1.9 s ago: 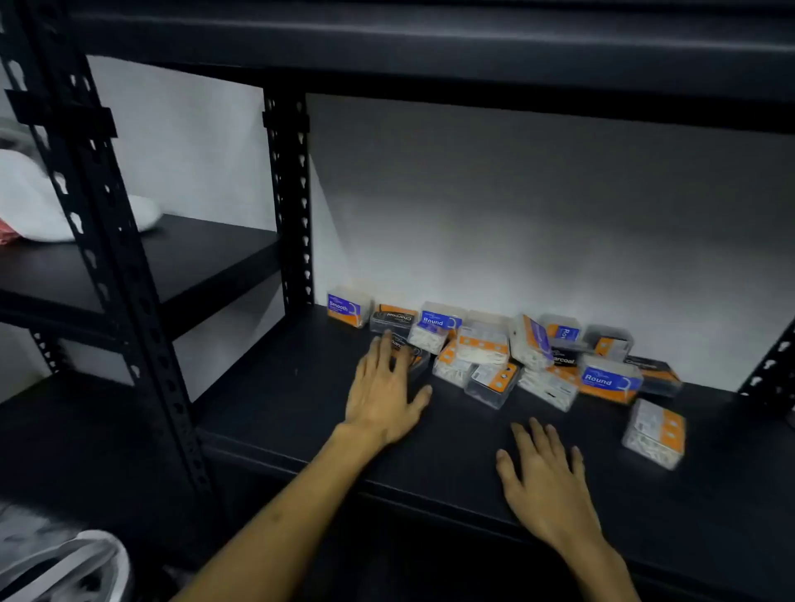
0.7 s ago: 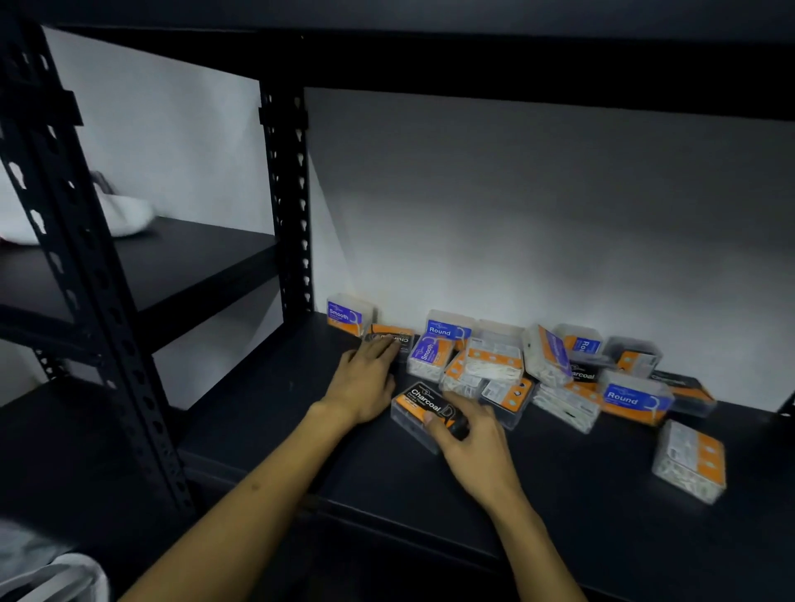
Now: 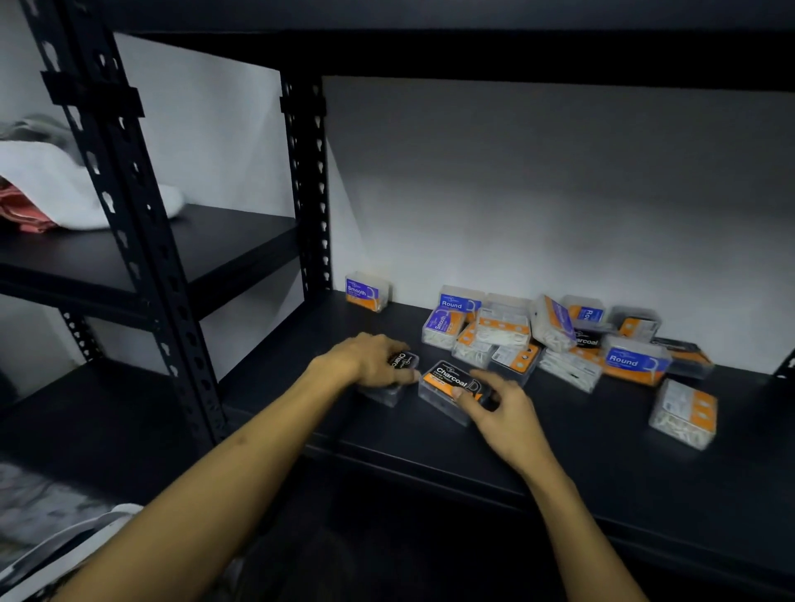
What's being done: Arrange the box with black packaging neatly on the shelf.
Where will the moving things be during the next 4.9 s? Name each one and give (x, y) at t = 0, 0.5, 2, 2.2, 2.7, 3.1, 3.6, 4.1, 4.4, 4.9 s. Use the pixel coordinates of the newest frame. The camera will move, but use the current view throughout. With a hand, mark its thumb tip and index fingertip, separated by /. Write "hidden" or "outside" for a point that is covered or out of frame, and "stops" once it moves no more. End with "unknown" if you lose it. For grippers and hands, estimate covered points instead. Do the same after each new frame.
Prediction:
black Charcoal floss box: (453, 389) (455, 387) (464, 388) (459, 385) (402, 386) (369, 381) stops
black Charcoal floss box: (393, 374) (390, 371) (405, 375) (406, 376) (343, 379) (311, 375) stops
left hand: (421, 373)/(408, 343) (404, 354)/(372, 348) (409, 343)/(409, 326) (418, 358)/(424, 349) (358, 363)/(362, 352) (323, 362)/(319, 349) (319, 361)/(316, 356) (318, 357)/(316, 340) (302, 335)/(303, 336) (505, 361)/(501, 339)
right hand: (456, 391)/(469, 370) (458, 391)/(466, 366) (451, 384)/(474, 342) (447, 382)/(449, 356) (387, 386)/(391, 358) (354, 383)/(355, 354) (350, 387)/(355, 356) (350, 387)/(360, 346) (422, 381)/(427, 367) (542, 422)/(549, 400)

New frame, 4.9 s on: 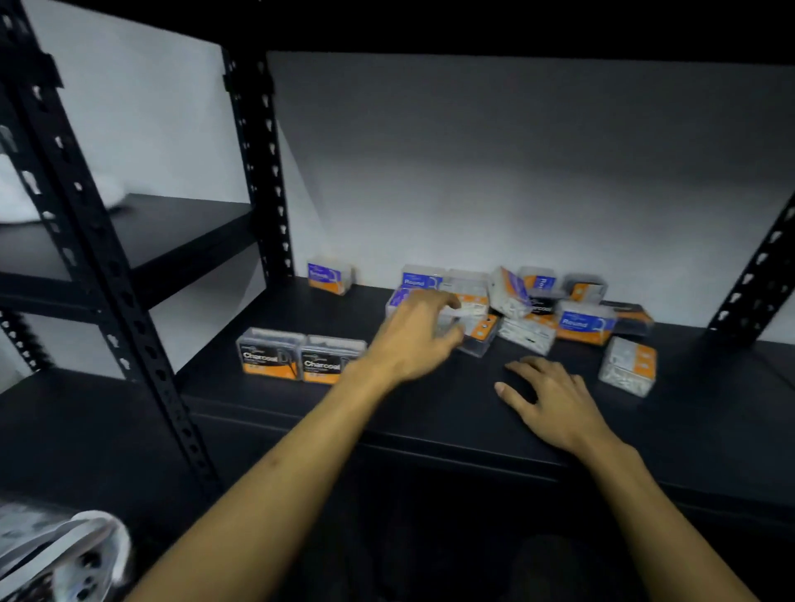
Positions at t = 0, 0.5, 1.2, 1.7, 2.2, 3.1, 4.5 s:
black Charcoal floss box: (478, 333) (479, 345) (484, 346) (473, 353) (471, 359) (475, 365) (395, 342)
black Charcoal floss box: (542, 307) (542, 307) (537, 307) (577, 299) (550, 375) (547, 378) (448, 352)
left hand: (460, 328)/(457, 307) (486, 357)/(480, 341) (478, 336)/(486, 332) (457, 315)/(467, 323) (470, 334)/(479, 335) (494, 348)/(493, 339) (413, 339)/(419, 318)
right hand: (499, 384)/(507, 364) (519, 382)/(526, 366) (540, 308)/(546, 285) (578, 300)/(589, 282) (551, 376)/(553, 349) (553, 381)/(551, 350) (447, 352)/(448, 332)

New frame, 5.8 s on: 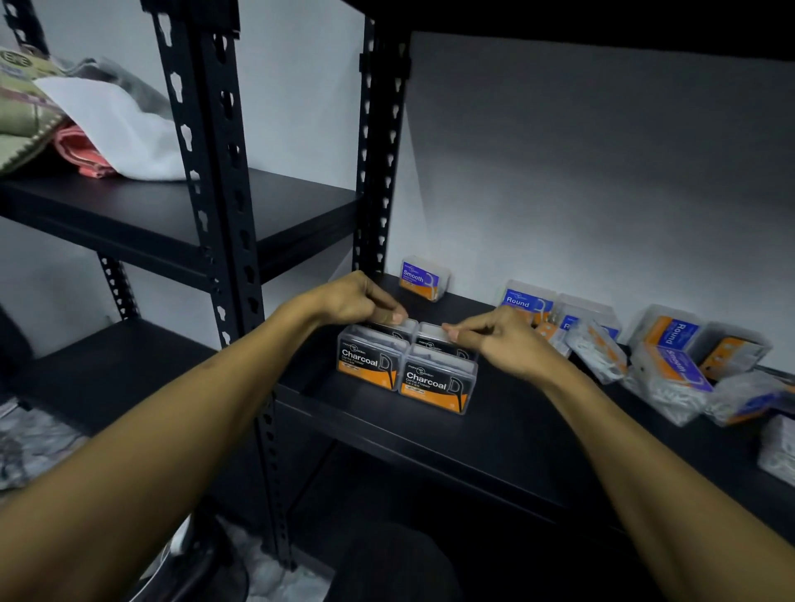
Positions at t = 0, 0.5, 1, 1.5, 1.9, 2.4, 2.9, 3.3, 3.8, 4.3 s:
left hand: (398, 318)/(404, 314) (399, 323)/(404, 319) (399, 324)/(406, 323) (400, 326)/(408, 325) (400, 325)/(405, 323) (400, 325)/(405, 326) (401, 318)/(399, 311) (506, 333)/(497, 321) (628, 460)/(607, 415) (637, 462)/(615, 416)
right hand: (449, 331)/(442, 327) (445, 335)/(437, 345) (421, 386)/(440, 349) (421, 389)/(440, 348) (418, 391)/(446, 342) (419, 391)/(445, 339) (426, 376)/(454, 323) (509, 411)/(512, 383) (667, 469)/(671, 436) (691, 470)/(694, 455)

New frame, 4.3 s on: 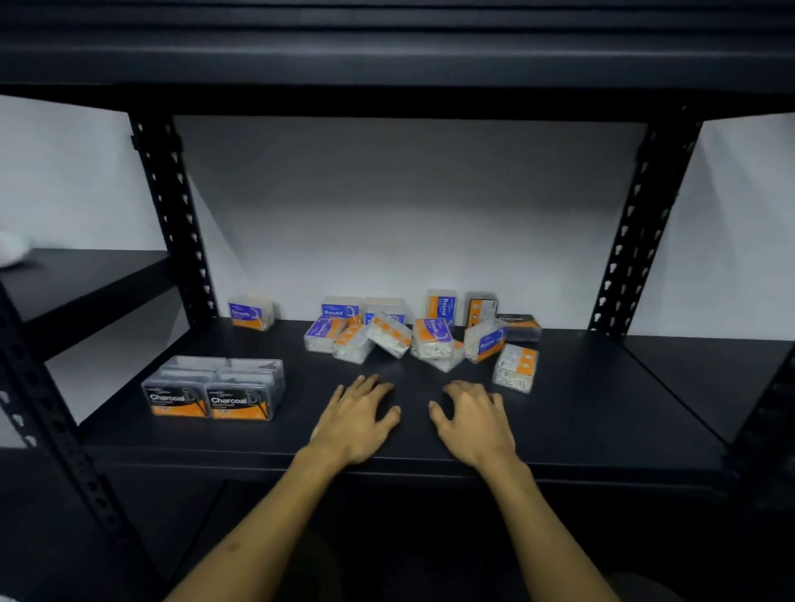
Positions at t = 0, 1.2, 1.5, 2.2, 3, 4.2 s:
black Charcoal floss box: (481, 309) (492, 307) (499, 306) (408, 383) (407, 386) (405, 392)
black Charcoal floss box: (520, 328) (541, 337) (569, 358) (489, 396) (473, 391) (461, 397)
left hand: (399, 406)/(391, 379) (497, 305)/(495, 292) (504, 297)/(499, 279) (398, 390)/(397, 357) (390, 401)/(395, 370) (392, 402)/(396, 362)
right hand: (432, 399)/(444, 389) (543, 348)/(552, 340) (566, 371)/(584, 360) (492, 392)/(506, 405) (479, 387)/(487, 372) (466, 411)/(461, 370)

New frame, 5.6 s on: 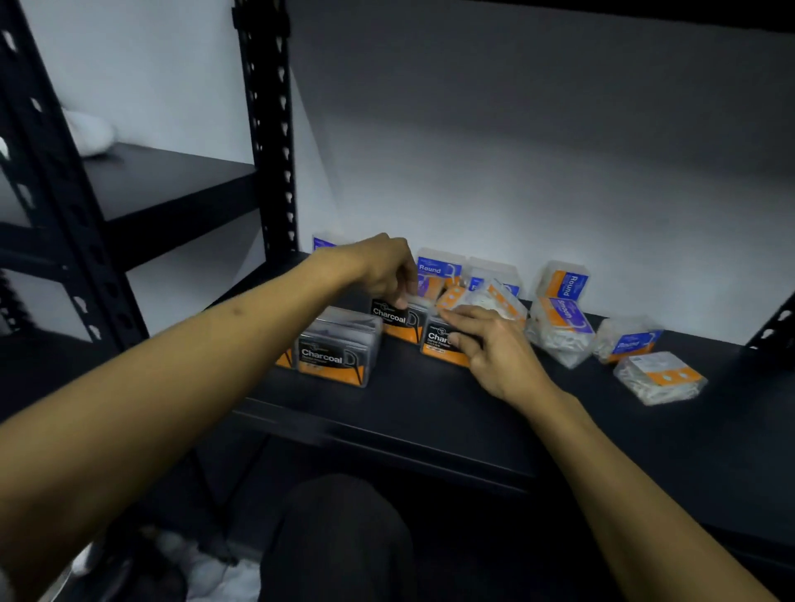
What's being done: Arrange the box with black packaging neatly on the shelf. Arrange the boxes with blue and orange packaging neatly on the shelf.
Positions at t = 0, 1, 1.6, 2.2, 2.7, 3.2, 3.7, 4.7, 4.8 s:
black Charcoal floss box: (286, 356) (286, 356) (257, 342) stops
black Charcoal floss box: (399, 318) (299, 295) (293, 295) (292, 296) (297, 298) (302, 301) (302, 294) stops
black Charcoal floss box: (448, 339) (349, 307) (348, 308) (349, 308) (349, 309) (348, 308) (361, 307) stops
left hand: (404, 309)/(412, 292) (300, 293)/(308, 285) (305, 297)/(303, 284) (308, 292)/(313, 288) (311, 291)/(312, 288) (310, 293)/(310, 293) (342, 250)/(340, 246) (461, 361)/(455, 329) (469, 341)/(456, 295)
right hand: (454, 337)/(441, 313) (344, 286)/(330, 298) (313, 353)/(331, 288) (313, 354)/(345, 287) (313, 355)/(344, 285) (314, 357)/(341, 298) (397, 315)/(419, 277) (505, 377)/(518, 351) (504, 377)/(518, 351)

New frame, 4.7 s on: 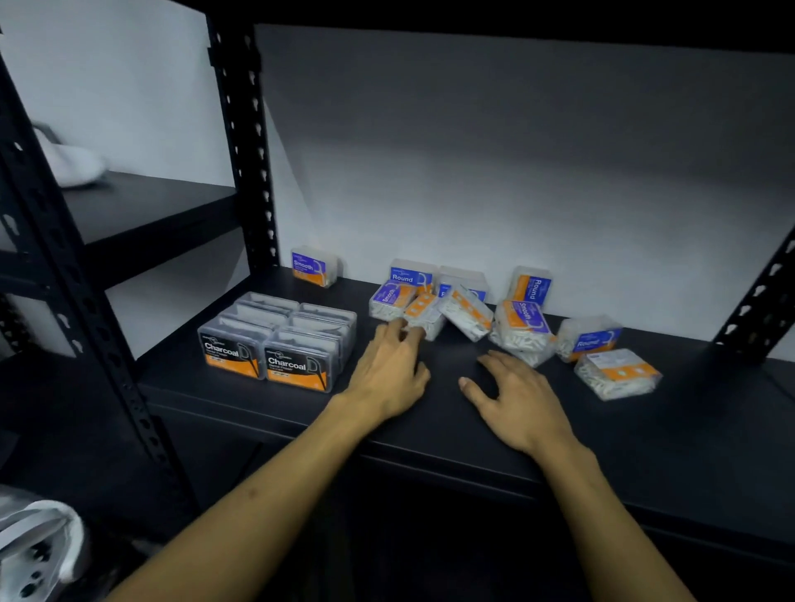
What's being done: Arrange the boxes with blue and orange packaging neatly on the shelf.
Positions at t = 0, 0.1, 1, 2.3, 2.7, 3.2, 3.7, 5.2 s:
blue and orange Round floss box: (467, 312) (467, 312) (461, 320) (448, 347) (445, 372) (442, 373) (437, 381) (433, 387)
blue and orange Round floss box: (462, 283) (462, 283) (458, 283) (515, 327) (513, 383) (516, 388) (514, 397) (511, 404)
left hand: (423, 364)/(419, 334) (432, 344)/(420, 302) (461, 312)/(464, 298) (449, 334)/(441, 315) (452, 375)/(453, 338) (449, 382)/(432, 349) (445, 394)/(423, 363) (441, 398)/(429, 364)
right hand: (463, 377)/(480, 352) (463, 377)/(480, 352) (477, 301)/(476, 273) (522, 314)/(522, 296) (510, 382)/(507, 350) (511, 394)/(524, 373) (512, 409)/(520, 382) (510, 416)/(511, 380)

